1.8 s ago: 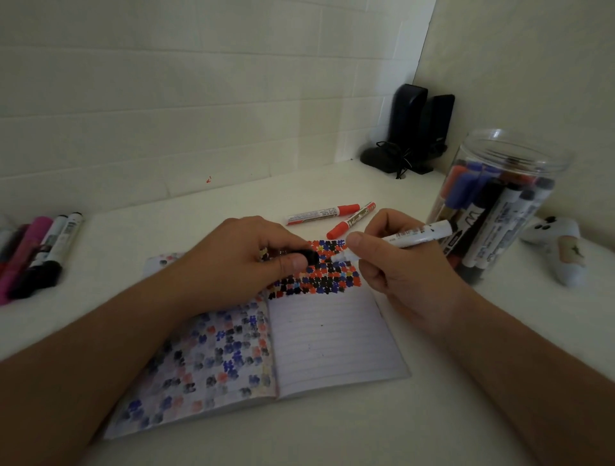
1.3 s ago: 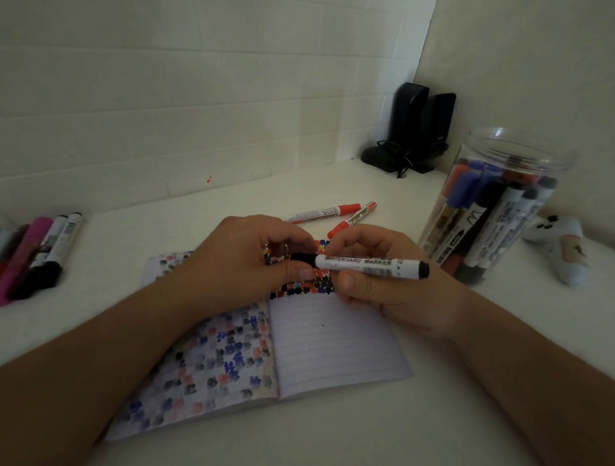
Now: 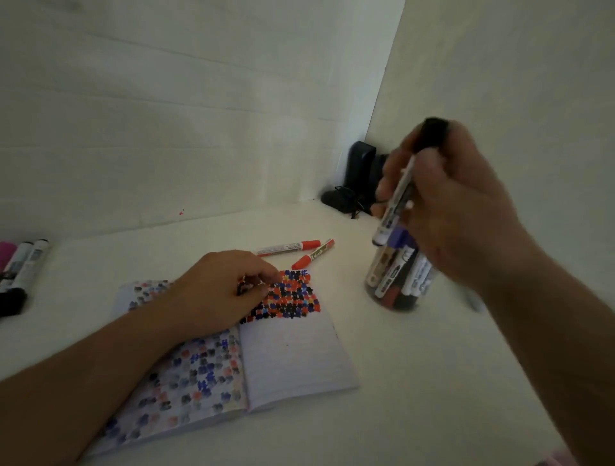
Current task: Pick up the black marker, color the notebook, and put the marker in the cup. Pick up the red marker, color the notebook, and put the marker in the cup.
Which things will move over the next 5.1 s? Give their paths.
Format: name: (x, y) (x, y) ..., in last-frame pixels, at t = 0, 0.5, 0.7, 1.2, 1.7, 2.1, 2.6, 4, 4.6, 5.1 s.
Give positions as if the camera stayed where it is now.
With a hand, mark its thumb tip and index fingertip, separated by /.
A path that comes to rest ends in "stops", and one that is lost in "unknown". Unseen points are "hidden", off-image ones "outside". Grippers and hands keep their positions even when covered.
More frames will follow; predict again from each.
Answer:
black-capped whiteboard marker: (407, 183) (439, 177) (411, 210) hidden hidden hidden hidden hidden hidden hidden
red marker: (313, 255) (313, 255) (313, 255) (313, 255) (308, 257) (305, 235) hidden (350, 281) (353, 278) (355, 277)
left hand: (266, 286)/(282, 276) (265, 287)/(281, 279) (266, 288)/(282, 279) (268, 290)/(285, 281) (267, 285)/(283, 279) (269, 263)/(276, 253) (268, 281)/(257, 279) (275, 313)/(286, 297) stops
right hand: (418, 154)/(401, 157) (451, 156)/(459, 136) (416, 183)/(428, 166) (398, 193)/(398, 234) (306, 279)/(295, 252) (300, 240)/(296, 229) (262, 286)/(272, 283) (317, 295)/(331, 301) (319, 293)/(336, 297) (321, 291)/(337, 295)

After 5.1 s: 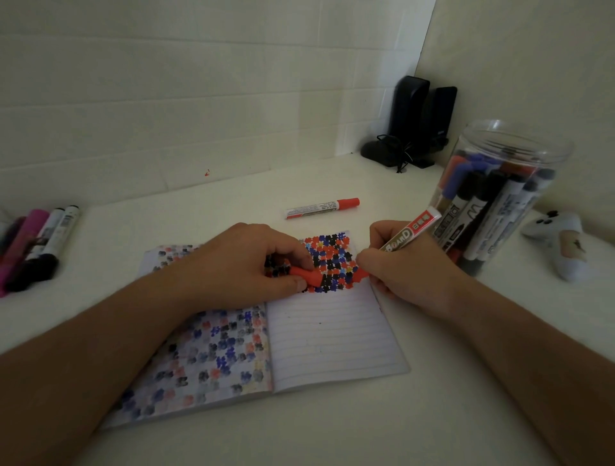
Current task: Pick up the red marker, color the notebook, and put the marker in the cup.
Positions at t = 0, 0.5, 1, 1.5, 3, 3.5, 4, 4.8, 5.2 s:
red marker: (402, 240) (410, 231) (377, 241) (371, 270) (531, 114) (511, 150) hidden hidden hidden
red marker: (322, 208) (322, 208) (322, 208) (322, 208) (322, 208) (322, 208) (322, 208) (310, 205) (323, 236)
left hand: (307, 281)/(319, 263) (310, 240)/(322, 236) (316, 237)/(326, 234) (321, 246)/(314, 232) (293, 235)/(308, 234) (293, 238)/(308, 237) (295, 242)/(310, 241) (280, 214)/(293, 215) (281, 209)/(305, 201)
right hand: (359, 257)/(379, 262) (355, 234)/(370, 239) (356, 257)/(336, 235) (367, 276)/(334, 248) (527, 97)/(544, 57) (526, 103)/(540, 105) (487, 127)/(466, 159) (315, 201)/(315, 194) (316, 250)/(333, 240)

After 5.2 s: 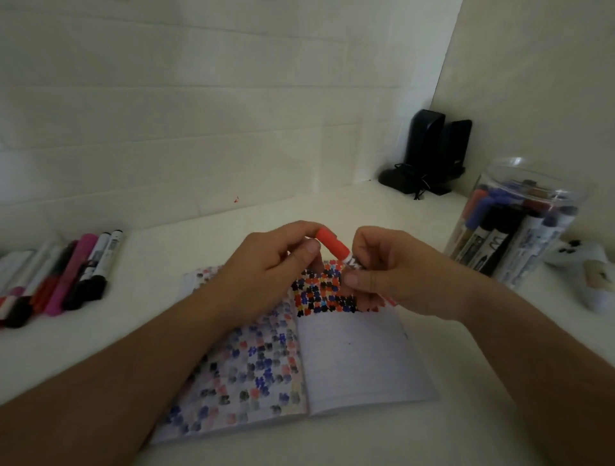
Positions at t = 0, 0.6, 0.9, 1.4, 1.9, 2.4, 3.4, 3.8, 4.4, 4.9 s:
red marker: (354, 265) (352, 281) (398, 235) (445, 265) (433, 270) (433, 270) (434, 268) (429, 269) (386, 267) (406, 255)
left hand: (314, 239)/(336, 232) (325, 275)/(327, 272) (324, 268)/(324, 264) (331, 301)/(343, 285) (331, 305)/(344, 289) (330, 305)/(344, 286) (335, 285)/(345, 274) (335, 268)/(349, 276) (326, 264)/(344, 261) (340, 247)/(360, 214)
right hand: (345, 277)/(362, 268) (330, 283)/(327, 273) (389, 235)/(391, 243) (403, 260)/(409, 271) (392, 284)/(413, 290) (393, 286)/(414, 290) (391, 283)/(415, 288) (386, 275)/(395, 271) (394, 258)/(377, 263) (487, 198)/(390, 244)

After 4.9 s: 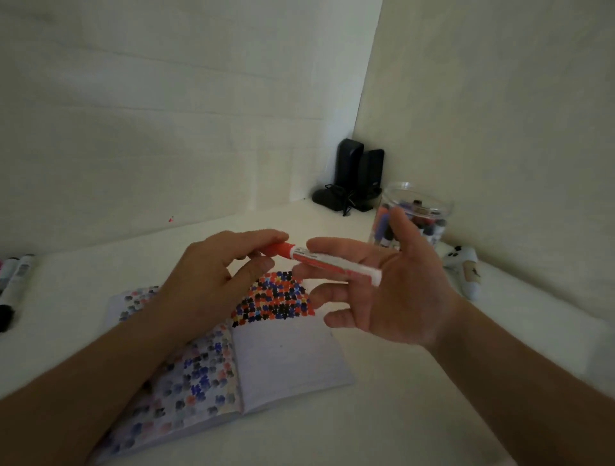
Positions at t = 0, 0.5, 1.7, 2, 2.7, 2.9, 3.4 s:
red marker: (322, 261) (481, 129) (447, 164) (437, 170) (427, 174) (436, 173) hidden
left hand: (269, 258)/(284, 228) (260, 277)/(270, 247) (262, 282)/(273, 269) (285, 307)/(290, 295) (399, 235)/(413, 217) (393, 230)/(395, 214) (410, 245)/(397, 188)
right hand: (374, 214)/(307, 252) (488, 118)/(520, 55) (447, 149)/(468, 116) (438, 162)/(461, 127) (426, 162)/(444, 139) (445, 153)/(459, 132) (411, 200)/(421, 228)

